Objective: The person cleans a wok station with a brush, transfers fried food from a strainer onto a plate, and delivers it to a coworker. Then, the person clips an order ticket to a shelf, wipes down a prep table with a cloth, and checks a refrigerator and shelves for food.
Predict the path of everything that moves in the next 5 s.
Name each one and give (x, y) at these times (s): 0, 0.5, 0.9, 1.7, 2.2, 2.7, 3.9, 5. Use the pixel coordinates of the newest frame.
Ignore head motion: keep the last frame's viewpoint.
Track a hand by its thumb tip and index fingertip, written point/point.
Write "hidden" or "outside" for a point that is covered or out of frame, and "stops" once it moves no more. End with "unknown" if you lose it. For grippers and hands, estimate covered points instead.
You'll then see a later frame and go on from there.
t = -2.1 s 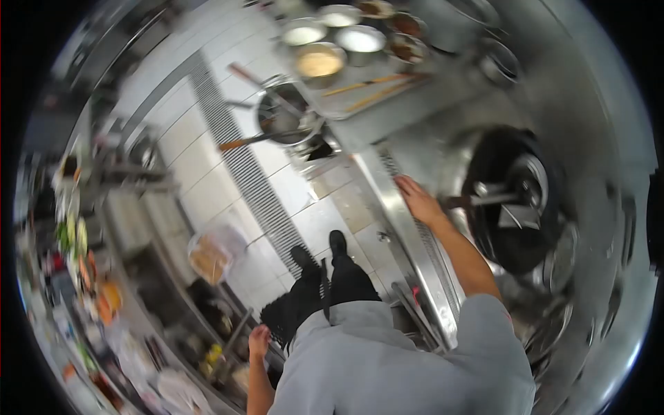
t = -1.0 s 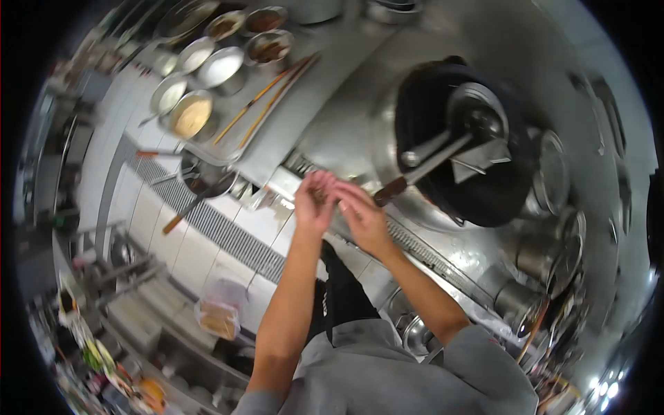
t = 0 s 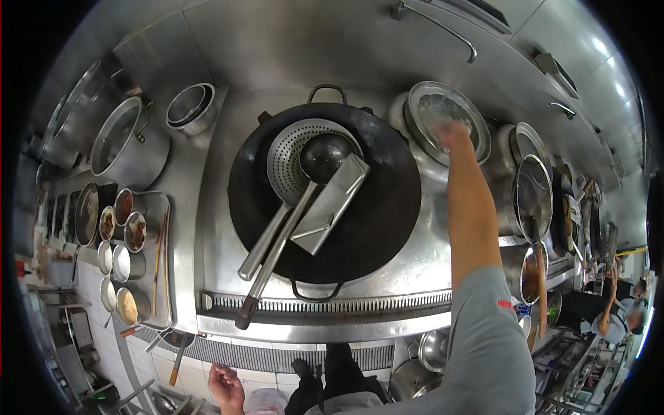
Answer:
bunch of long metal utensils (tongs and wooden-handled spatula): hidden hidden hidden outside outside outside outside (268, 250)
left hand: (211, 366)/(215, 371) (214, 369)/(218, 374) (215, 374)/(219, 378) outside outside outside outside outside
right hand: (452, 114)/(446, 110) (452, 130)/(450, 132) (449, 47)/(444, 50) (214, 216)/(205, 170) outside outside outside (261, 265)/(270, 261)

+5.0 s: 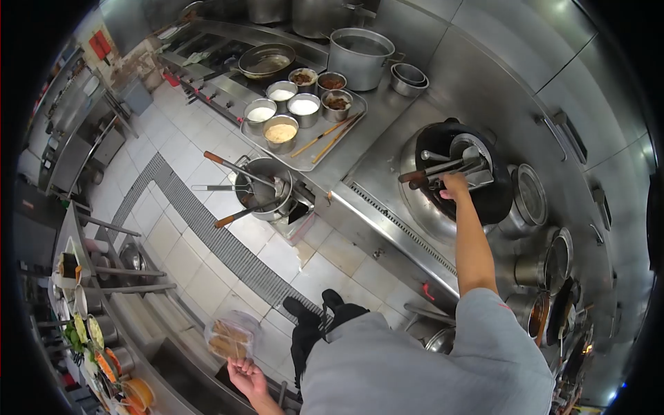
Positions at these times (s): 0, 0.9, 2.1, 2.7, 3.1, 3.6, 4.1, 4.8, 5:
stack of small steel bowls: (409, 80) (407, 74) (488, 144) (484, 163) hidden hidden hidden hidden hidden
left hand: (228, 358)/(235, 365) (222, 270)/(226, 275) (240, 229)/(246, 232) (198, 272)/(200, 279) (157, 307)/(160, 312) (110, 266)/(110, 269) (89, 199)/(89, 199) (107, 98)/(105, 99) (97, 76)/(97, 78)
right hand: (441, 176)/(442, 180) (413, 92)/(413, 82) (507, 166)/(505, 168) (503, 176)/(505, 173) (360, 67)/(371, 60) (193, 91)/(197, 87) (146, 113)/(148, 111) (172, 123)/(172, 125) (161, 107)/(164, 108)

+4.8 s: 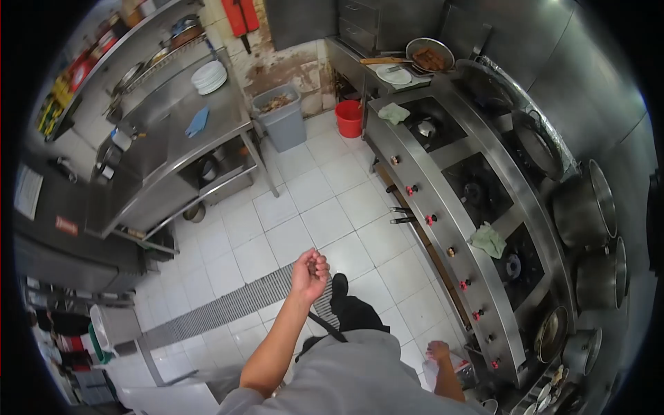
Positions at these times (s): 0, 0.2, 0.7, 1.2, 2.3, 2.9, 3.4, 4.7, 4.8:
left hand: (313, 248)/(312, 257) (268, 135)/(271, 149) (258, 37)/(253, 35) (173, 87)/(177, 89) (131, 151)/(134, 149) (147, 144)/(148, 139) (185, 114)/(186, 104) (300, 68)/(306, 65) (319, 66)/(323, 64)
right hand: (431, 342)/(429, 343) (412, 292)/(412, 291) (407, 273)/(416, 269) (337, 211)/(344, 209) (127, 143)/(126, 144) (165, 131)/(168, 123) (191, 117)/(197, 109) (351, 145)/(360, 146) (359, 134)/(368, 136)

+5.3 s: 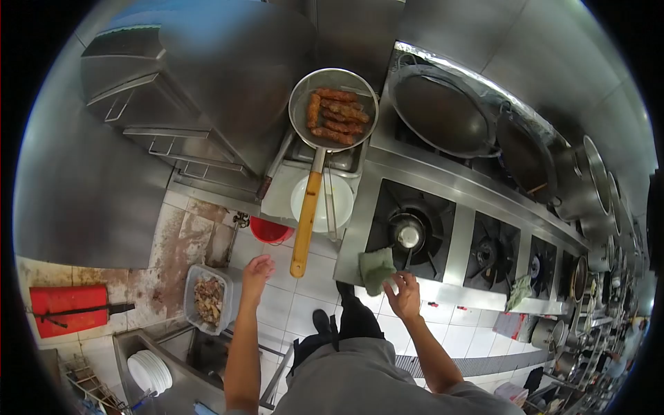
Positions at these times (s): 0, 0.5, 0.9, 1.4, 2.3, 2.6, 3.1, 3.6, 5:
left hand: (270, 262)/(270, 258) (281, 244)/(291, 244) (290, 243)/(292, 239) (236, 290)/(235, 282) outside outside outside outside (481, 379)/(480, 375)
right hand: (387, 285)/(393, 277) (357, 136)/(358, 130) (347, 105)/(349, 97) (327, 109)/(326, 102) (219, 237)/(205, 220) (228, 308)/(214, 299) (251, 342)/(239, 335) (224, 383)/(216, 381) outside

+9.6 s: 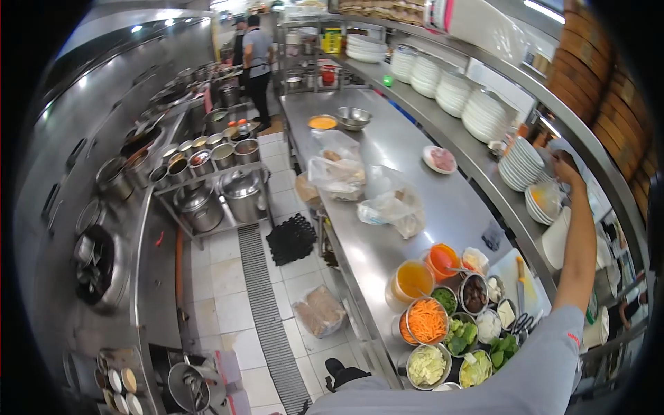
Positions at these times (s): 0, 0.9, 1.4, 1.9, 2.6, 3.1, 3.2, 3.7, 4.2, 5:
small white dish: hidden (394, 181) outside outside hidden hidden hidden hidden hidden hidden

